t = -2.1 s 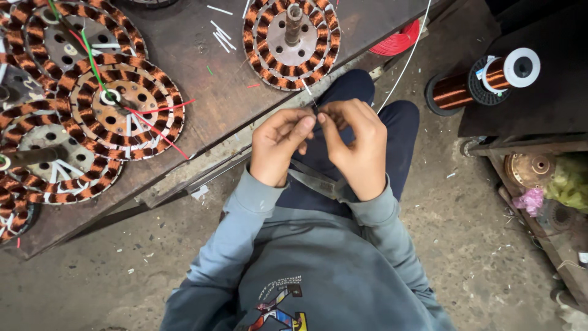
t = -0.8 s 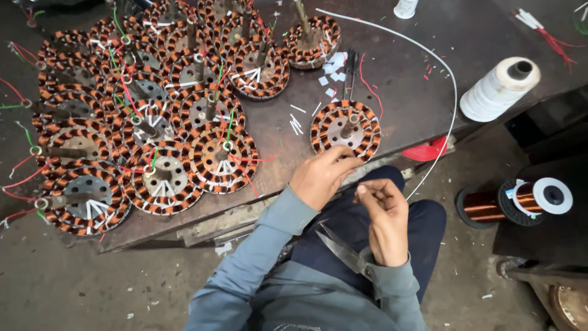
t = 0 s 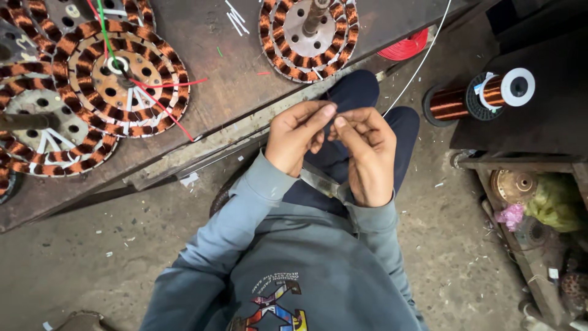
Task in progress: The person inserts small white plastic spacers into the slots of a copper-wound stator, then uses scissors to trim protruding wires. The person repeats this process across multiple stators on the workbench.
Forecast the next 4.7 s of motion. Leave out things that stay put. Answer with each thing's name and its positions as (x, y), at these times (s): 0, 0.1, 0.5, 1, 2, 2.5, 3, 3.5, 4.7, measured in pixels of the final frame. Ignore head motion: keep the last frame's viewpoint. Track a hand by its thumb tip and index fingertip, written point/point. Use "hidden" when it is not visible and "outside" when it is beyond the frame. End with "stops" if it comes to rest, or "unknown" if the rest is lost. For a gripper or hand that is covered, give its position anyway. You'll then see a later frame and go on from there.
left hand: (326, 112)/(333, 109) (326, 113)/(331, 112) (331, 113)/(335, 109) (323, 113)/(318, 102) (330, 118)/(331, 110) (320, 109)/(319, 100) (323, 117)/(316, 101) (322, 123)/(321, 112) (322, 117)/(322, 109)
right hand: (340, 123)/(343, 118) (341, 123)/(343, 120) (343, 129)/(343, 120) (345, 106)/(342, 108) (337, 116)/(327, 116) (342, 107)/(335, 108) (340, 104)/(336, 106) (337, 107)/(333, 106) (338, 111)/(329, 109)

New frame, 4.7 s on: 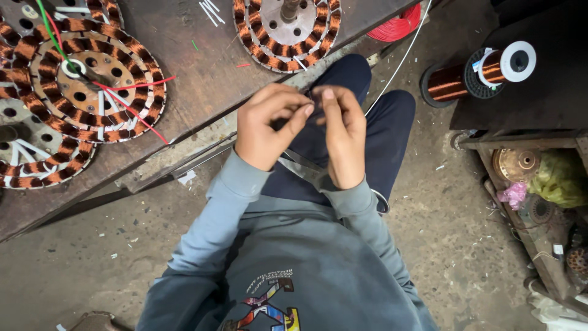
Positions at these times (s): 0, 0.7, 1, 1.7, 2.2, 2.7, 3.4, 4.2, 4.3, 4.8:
large metal scissors: (318, 177) (318, 177) (318, 177) (318, 177) (318, 177) (338, 185) (382, 178) (383, 145) (382, 144) (366, 194)
thin copper lead wire: (312, 97) (307, 94) (311, 97) (309, 99) (309, 93) (309, 87) (308, 83) (310, 86) (309, 86) (299, 92)
left hand: (305, 108)/(305, 99) (306, 114)/(304, 103) (301, 104)/(302, 96) (304, 107)/(307, 99) (299, 98)/(298, 89) (302, 95)/(300, 88) (305, 95)/(304, 88) (306, 96)/(305, 89) (306, 97)/(305, 90) (294, 103)/(288, 89)
right hand: (321, 100)/(312, 99) (320, 99)/(314, 98) (322, 104)/(314, 104) (316, 105)/(307, 108) (318, 103)/(311, 108) (350, 216)/(353, 193) (388, 213)/(404, 203) (385, 185)/(406, 169) (386, 185)/(408, 171) (384, 223)/(396, 207)

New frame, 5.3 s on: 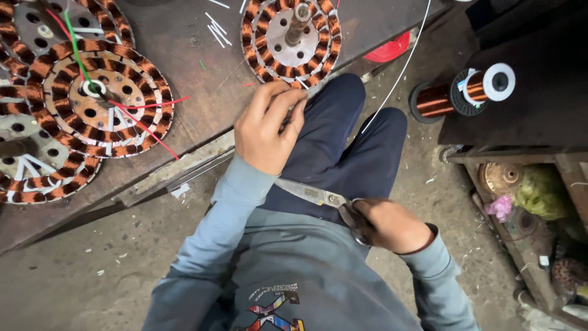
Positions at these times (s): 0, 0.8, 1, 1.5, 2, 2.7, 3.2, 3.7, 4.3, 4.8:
large metal scissors: (333, 200) (300, 195) (300, 195) (300, 195) (300, 195) (354, 211) (374, 194) (354, 161) stops
long white sleeving tube: (408, 63) (408, 63) (408, 63) (408, 63) (399, 70) (398, 79) (369, 97) (366, 98) (370, 100) (364, 101)
left hand: (302, 104)/(301, 95) (216, 59)/(219, 21) (206, 14)/outside (189, 25)/(192, 4) (363, 115)/(347, 95) (359, 128)/(360, 114) (334, 127)/(334, 114) (333, 127)/(314, 103) (335, 132)/(313, 108) (336, 131)/(318, 107)
right hand: (357, 228)/(352, 205) (315, 155)/(316, 152) (303, 154)/(304, 153) (311, 152)/(313, 151) (356, 243)/(354, 211) (370, 230)/(372, 217) (382, 231)/(381, 228) (365, 191)/(365, 197) (364, 203)/(371, 199) (357, 190)/(365, 197)

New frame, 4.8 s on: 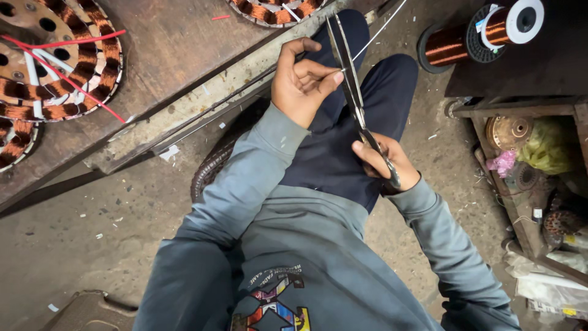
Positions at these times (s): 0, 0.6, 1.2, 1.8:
large metal scissors: (359, 114) (362, 120) (362, 147) (335, 174)
long white sleeving tube: (379, 33) (382, 35) (393, 42) (393, 42)
short white sleeve piece: hidden hidden (330, 97) (348, 142)
left hand: (337, 77)/(316, 45) (340, 81)/(320, 49) (329, 103)/(325, 86) (337, 143)/(341, 130)
right hand: (358, 147)/(367, 155) (361, 151)/(366, 159) (367, 182)/(377, 182) (355, 166)/(364, 144)

